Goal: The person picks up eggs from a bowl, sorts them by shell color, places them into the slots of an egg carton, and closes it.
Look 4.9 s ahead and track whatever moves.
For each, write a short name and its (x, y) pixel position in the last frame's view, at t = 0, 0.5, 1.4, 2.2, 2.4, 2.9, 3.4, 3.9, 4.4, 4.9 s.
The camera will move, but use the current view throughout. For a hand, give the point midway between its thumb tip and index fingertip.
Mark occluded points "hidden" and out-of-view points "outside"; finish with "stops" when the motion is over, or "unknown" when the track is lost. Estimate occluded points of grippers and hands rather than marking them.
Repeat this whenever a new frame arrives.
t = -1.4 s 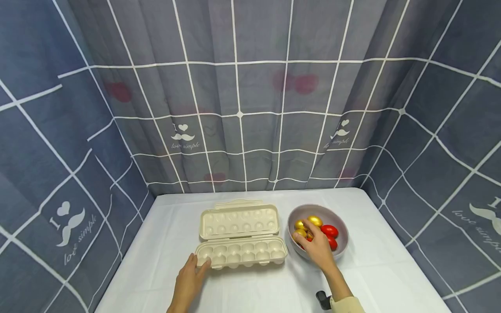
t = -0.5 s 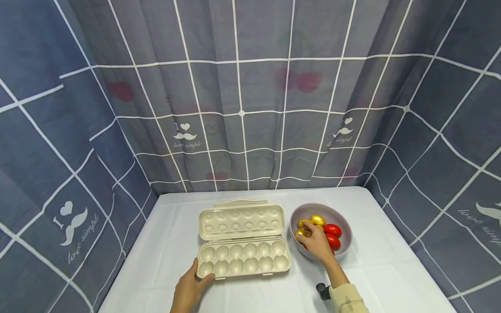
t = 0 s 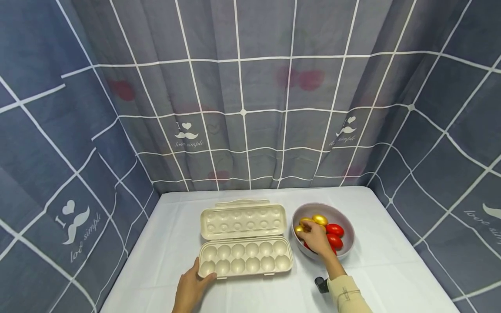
gold egg: (300, 230) (300, 229) (302, 232) (302, 231) (302, 229) (301, 225) (296, 222) (248, 239) (239, 250) (238, 250)
right hand: (299, 230) (299, 231) (298, 236) (300, 234) (299, 232) (299, 225) (293, 224) (245, 242) (233, 252) (233, 255)

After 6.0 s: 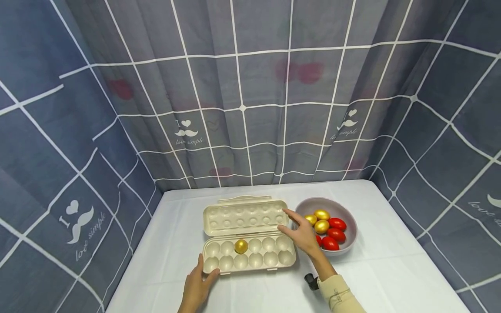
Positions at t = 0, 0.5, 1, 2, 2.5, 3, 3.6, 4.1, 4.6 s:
gold egg: (310, 220) (310, 220) (309, 221) (304, 227) (304, 227) (305, 223) (307, 218) (304, 218) (297, 217)
right hand: (280, 220) (309, 218) (311, 217) (300, 226) (301, 229) (303, 223) (305, 217) (303, 218) (295, 218)

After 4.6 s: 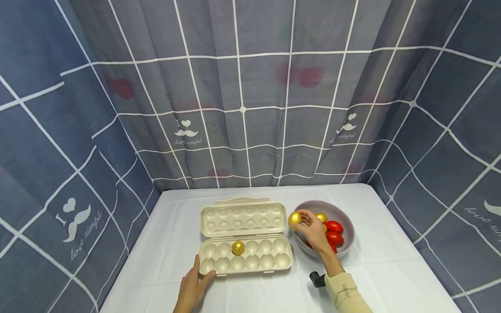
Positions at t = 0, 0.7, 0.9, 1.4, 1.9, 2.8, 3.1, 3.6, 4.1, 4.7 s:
gold egg: (295, 219) (254, 237) (251, 241) (251, 244) stops
gold egg: (323, 228) (323, 228) (323, 228) (323, 228) (323, 228) (323, 228) (323, 228) (323, 228) (323, 228) (312, 229)
right hand: (293, 220) (251, 240) (247, 246) (247, 249) (247, 248) (256, 240) (271, 232) (304, 222) (317, 221) (313, 224)

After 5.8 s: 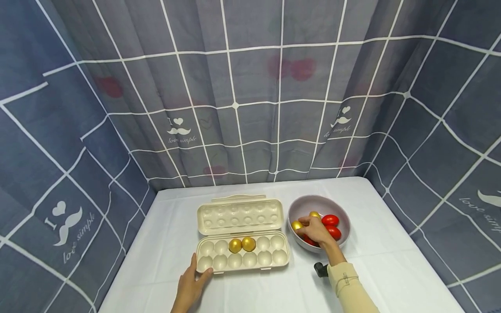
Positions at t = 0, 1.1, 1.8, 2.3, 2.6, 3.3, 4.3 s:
gold egg: (298, 227) (297, 223) (295, 222) (276, 226) (263, 232) (262, 240) (263, 243)
right hand: (296, 229) (294, 225) (295, 223) (274, 228) (262, 234) (257, 244) (260, 246)

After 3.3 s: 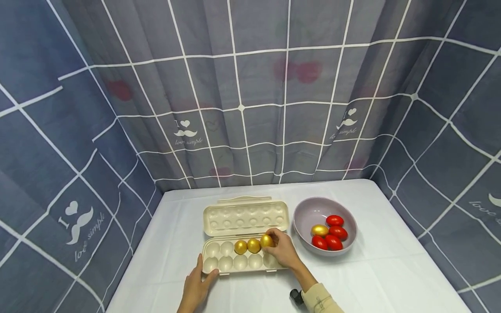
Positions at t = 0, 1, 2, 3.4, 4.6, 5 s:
gold egg: (319, 230) (319, 230) (319, 230) (319, 230) (309, 230) (308, 229)
right hand: (262, 245) (265, 247) (282, 228) (319, 221) (301, 229) (301, 233)

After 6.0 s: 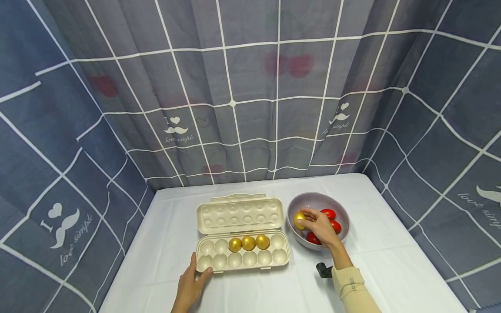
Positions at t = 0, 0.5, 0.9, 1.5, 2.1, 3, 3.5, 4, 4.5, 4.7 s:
gold egg: (300, 220) (299, 218) (283, 223) (273, 233) (275, 238) stops
right hand: (298, 218) (297, 218) (280, 224) (268, 236) (270, 240) (270, 240) (273, 239) (292, 230) (302, 235) (301, 234)

